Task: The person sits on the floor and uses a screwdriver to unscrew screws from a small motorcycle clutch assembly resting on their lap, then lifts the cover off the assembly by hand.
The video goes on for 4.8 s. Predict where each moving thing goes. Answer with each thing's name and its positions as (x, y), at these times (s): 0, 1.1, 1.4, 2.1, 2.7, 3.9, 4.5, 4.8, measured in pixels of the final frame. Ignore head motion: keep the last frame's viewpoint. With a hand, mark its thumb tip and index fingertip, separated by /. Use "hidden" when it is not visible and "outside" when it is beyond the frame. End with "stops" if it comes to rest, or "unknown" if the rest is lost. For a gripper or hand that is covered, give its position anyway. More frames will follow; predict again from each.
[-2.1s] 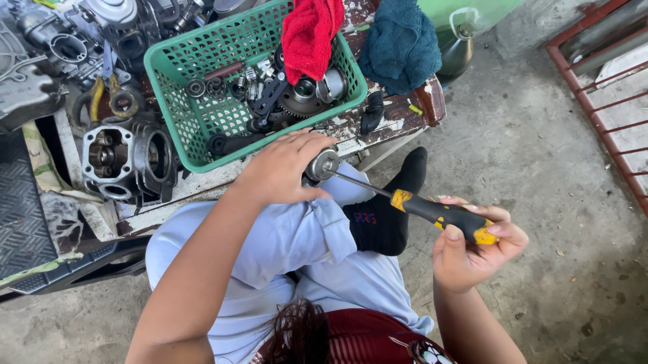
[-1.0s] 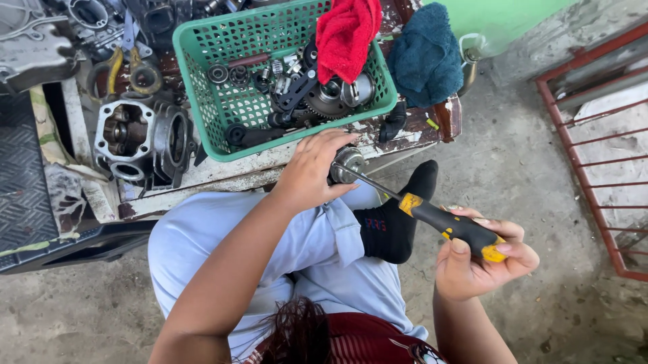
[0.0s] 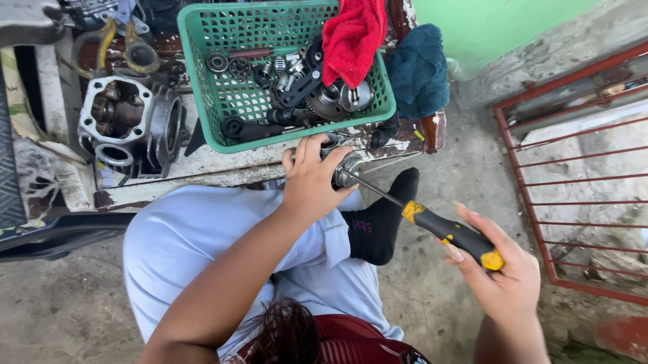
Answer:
black and yellow screwdriver: (421, 216) (420, 209) (419, 207) (412, 205) (417, 206) (415, 211) (412, 208) (421, 205)
left hand: (355, 186)/(351, 149) (356, 178)/(353, 143) (356, 178)/(354, 142) (354, 187)/(352, 152) (363, 200)/(359, 156) (356, 184)/(353, 149) (358, 186)/(354, 150) (359, 189)/(357, 151)
right hand: (452, 256)/(470, 218) (427, 219)/(418, 234) (428, 223)/(422, 226) (457, 225)/(430, 187) (440, 224)/(436, 193) (414, 226)/(446, 221) (427, 218)/(447, 201) (422, 220)/(448, 207)

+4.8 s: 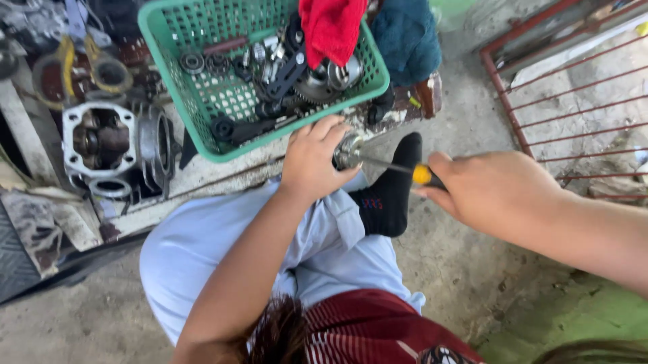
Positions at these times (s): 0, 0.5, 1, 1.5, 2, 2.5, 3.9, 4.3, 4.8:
black and yellow screwdriver: (424, 176) (427, 182) (425, 176) (417, 167) (411, 170) (429, 190) (428, 201) (426, 196) (435, 183)
left hand: (357, 168)/(349, 129) (354, 163)/(348, 113) (356, 159)/(346, 123) (358, 160)/(346, 125) (358, 164)/(346, 129) (351, 174)/(351, 122) (356, 175)/(353, 141) stops
right hand: (428, 191)/(453, 174) (465, 192)/(433, 191) (443, 183)/(431, 196) (442, 186)/(435, 174) (465, 179)/(422, 144) (443, 209)/(441, 216) (438, 206)/(442, 227) (441, 212)/(457, 217) (440, 199)/(463, 187)

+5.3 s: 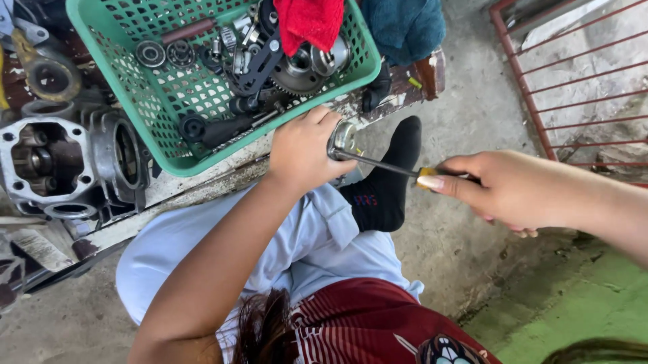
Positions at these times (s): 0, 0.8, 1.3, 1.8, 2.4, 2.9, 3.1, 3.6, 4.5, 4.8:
black and yellow screwdriver: (427, 177) (432, 175) (458, 153) (410, 158) (378, 108) (387, 116) (387, 112) (381, 106) (367, 110) (356, 122)
small metal assembly with round silver cover: (339, 140) (340, 142) (332, 149) (376, 179) (352, 136) (343, 124) (344, 119) (341, 115) (335, 128) (327, 130)
left hand: (351, 155)/(337, 124) (351, 160)/(338, 127) (347, 170)/(339, 127) (408, 216)/(394, 162) (389, 163)/(352, 96) (330, 139)/(291, 82) (260, 132)/(243, 110) (243, 122)/(237, 117) (363, 181)/(308, 123) (342, 165)/(301, 118)
right hand: (435, 185)/(451, 209) (441, 195)/(456, 166) (456, 180)/(448, 165) (396, 201)/(400, 150) (376, 131)/(361, 126) (376, 124)/(378, 108) (378, 119)/(378, 106) (374, 116)/(375, 102) (353, 122)/(359, 101) (349, 137)/(349, 117)

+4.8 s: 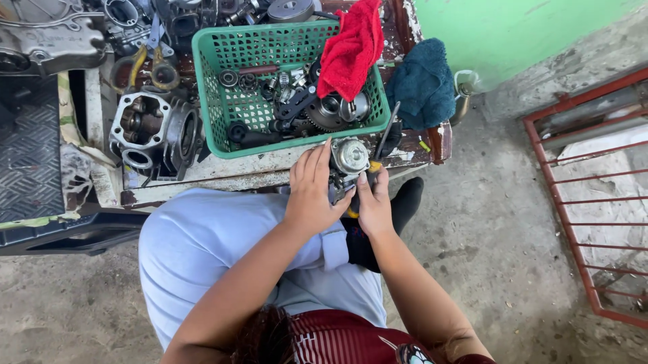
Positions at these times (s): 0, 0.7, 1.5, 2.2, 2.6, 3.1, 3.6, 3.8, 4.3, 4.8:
black and yellow screwdriver: (375, 166) (385, 172) (385, 166) (408, 239) (412, 230) (419, 231) (426, 231) (420, 235) (411, 239) (418, 239)
small metal assembly with round silver cover: (348, 163) (342, 167) (352, 172) (372, 176) (366, 180) (366, 185) (368, 186) (366, 187) stops
left hand: (353, 192)/(330, 142) (351, 186)/(333, 143) (348, 196)/(364, 158) (361, 187)/(371, 160) (360, 198)/(366, 160) (361, 201)/(365, 165) (363, 207)/(366, 171) (359, 204)/(363, 170) (355, 205)/(364, 172) (352, 203)/(370, 170)
right hand: (366, 175)/(370, 162) (357, 190)/(376, 166) (362, 181)/(375, 163) (415, 246)/(404, 235) (411, 244)/(412, 225) (419, 241)/(419, 222) (426, 242)/(428, 221) (419, 248)/(421, 236) (402, 241)/(412, 250) (413, 244)/(430, 246)

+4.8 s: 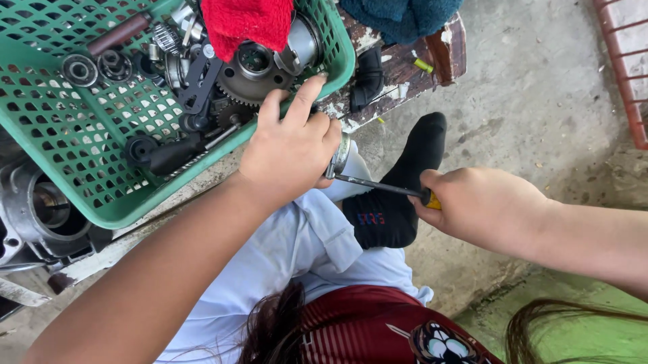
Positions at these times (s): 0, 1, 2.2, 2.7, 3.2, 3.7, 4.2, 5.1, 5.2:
black and yellow screwdriver: (426, 197) (418, 204) (393, 207) (407, 213) (428, 205) (463, 167) (401, 160) (344, 158) (322, 168)
small metal assembly with round silver cover: (336, 154) (321, 158) (314, 166) (318, 166) (326, 166) (301, 166) (295, 166) (287, 175) (282, 176)
left hand: (323, 174)/(329, 121) (304, 178)/(320, 126) (305, 181)/(316, 132) (308, 180)/(318, 128) (317, 184)/(320, 138) (321, 191)/(300, 140) (317, 191)/(284, 133) (321, 201)/(259, 153) (314, 202)/(244, 152)
right hand: (421, 209)/(445, 201) (435, 216)/(403, 194) (405, 214)/(396, 205) (414, 231)/(433, 212) (433, 218)/(462, 195) (491, 219)/(484, 181) (434, 195)/(422, 165) (355, 198)/(333, 185) (341, 199)/(326, 196)

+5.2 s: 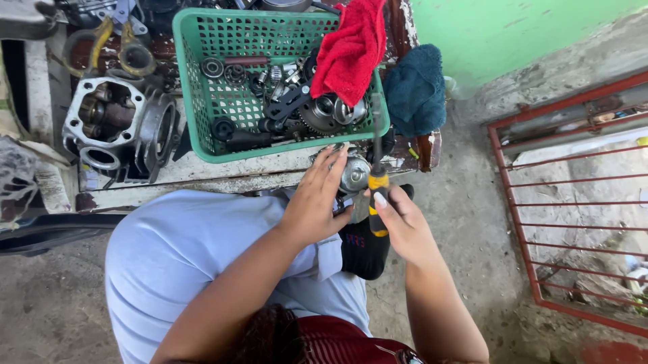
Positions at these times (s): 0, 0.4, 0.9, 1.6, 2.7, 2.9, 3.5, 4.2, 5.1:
black and yellow screwdriver: (378, 176) (378, 169) (421, 170) (431, 173) (409, 168) (424, 160) (477, 180) (476, 203) (390, 184)
small metal assembly with round silver cover: (349, 175) (347, 170) (363, 173) (367, 178) (365, 170) (368, 171) (367, 183) (371, 187) (363, 174)
left hand: (351, 206)/(347, 148) (345, 201)/(357, 155) (391, 195)/(404, 172) (396, 201)/(408, 175) (352, 192)/(360, 141) (356, 196)/(360, 151) (361, 209)/(364, 163) (364, 211)/(369, 168) (351, 199)/(356, 157)
right hand: (384, 195)/(370, 196) (383, 187)/(371, 188) (426, 191)/(413, 182) (429, 191)/(422, 178) (412, 190)/(412, 177) (439, 200)/(442, 176) (568, 211)/(544, 182) (561, 230)/(541, 209) (361, 190)/(372, 158)

